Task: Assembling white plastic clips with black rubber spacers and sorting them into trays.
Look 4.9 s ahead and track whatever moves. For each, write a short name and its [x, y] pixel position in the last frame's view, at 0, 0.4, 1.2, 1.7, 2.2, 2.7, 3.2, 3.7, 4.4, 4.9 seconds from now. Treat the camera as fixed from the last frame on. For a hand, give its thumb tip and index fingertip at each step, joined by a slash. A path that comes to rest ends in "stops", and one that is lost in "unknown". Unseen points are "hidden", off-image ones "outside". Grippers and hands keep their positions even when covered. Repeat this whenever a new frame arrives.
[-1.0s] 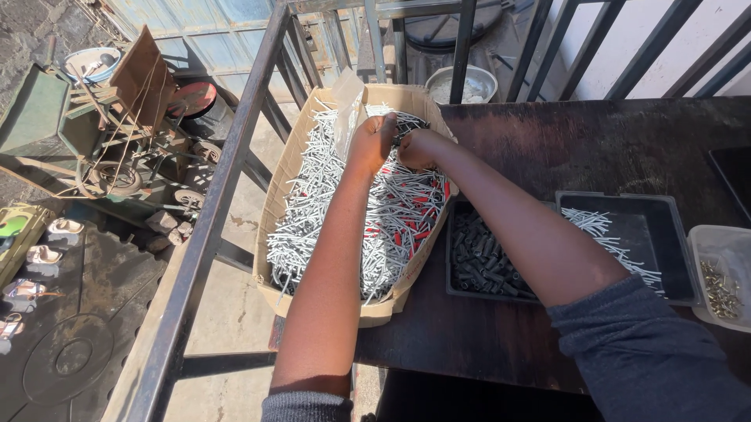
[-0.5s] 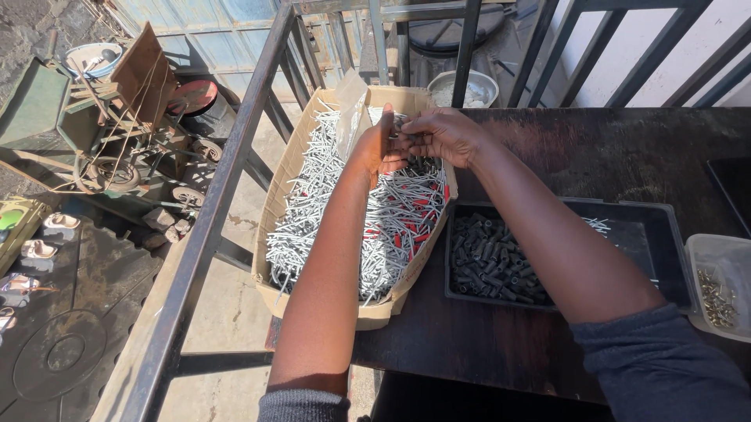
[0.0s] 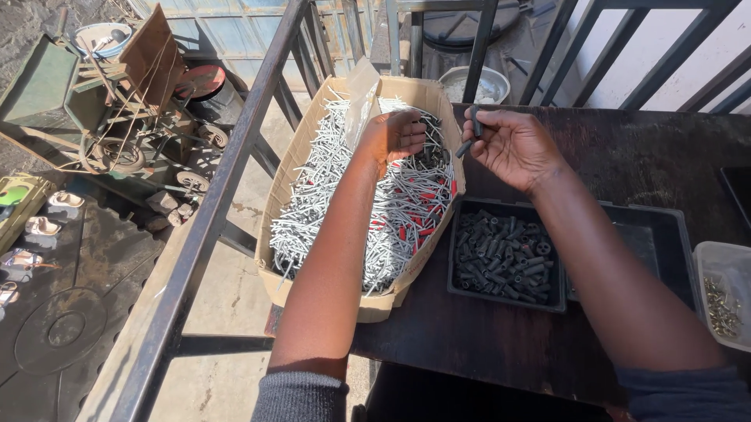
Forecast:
handful of black rubber spacers: [472, 128] [419, 128] [477, 154] hidden hidden hidden hidden hidden hidden hidden
left hand: [414, 112]/[419, 116] [409, 102]/[431, 127] [385, 94]/[407, 110] [408, 117]/[417, 117] [407, 141]/[407, 131] [401, 124]/[401, 118] [382, 96]/[385, 98] stops
right hand: [479, 115]/[467, 113] [414, 114]/[411, 110] [467, 140]/[458, 131] [519, 249]/[511, 218] [586, 316]/[591, 293] [569, 279]/[575, 259] [400, 136]/[415, 146] [403, 137]/[408, 123] [404, 143]/[405, 121] [410, 146]/[406, 138]

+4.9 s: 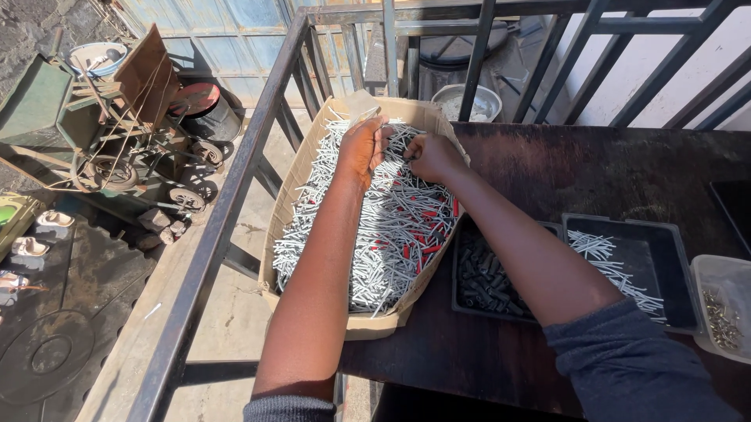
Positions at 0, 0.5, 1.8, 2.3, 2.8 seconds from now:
handful of black rubber spacers: hidden [396, 148] [393, 149] [472, 195] hidden
left hand: [382, 119]/[385, 119] [398, 121]/[403, 129] [389, 122]/[407, 129] [489, 141]/[514, 149] [410, 149]/[422, 144]
right hand: [411, 164]/[407, 156] [418, 151]/[413, 144] [440, 126]/[434, 123] [485, 171]/[464, 174] [530, 263]/[514, 242]

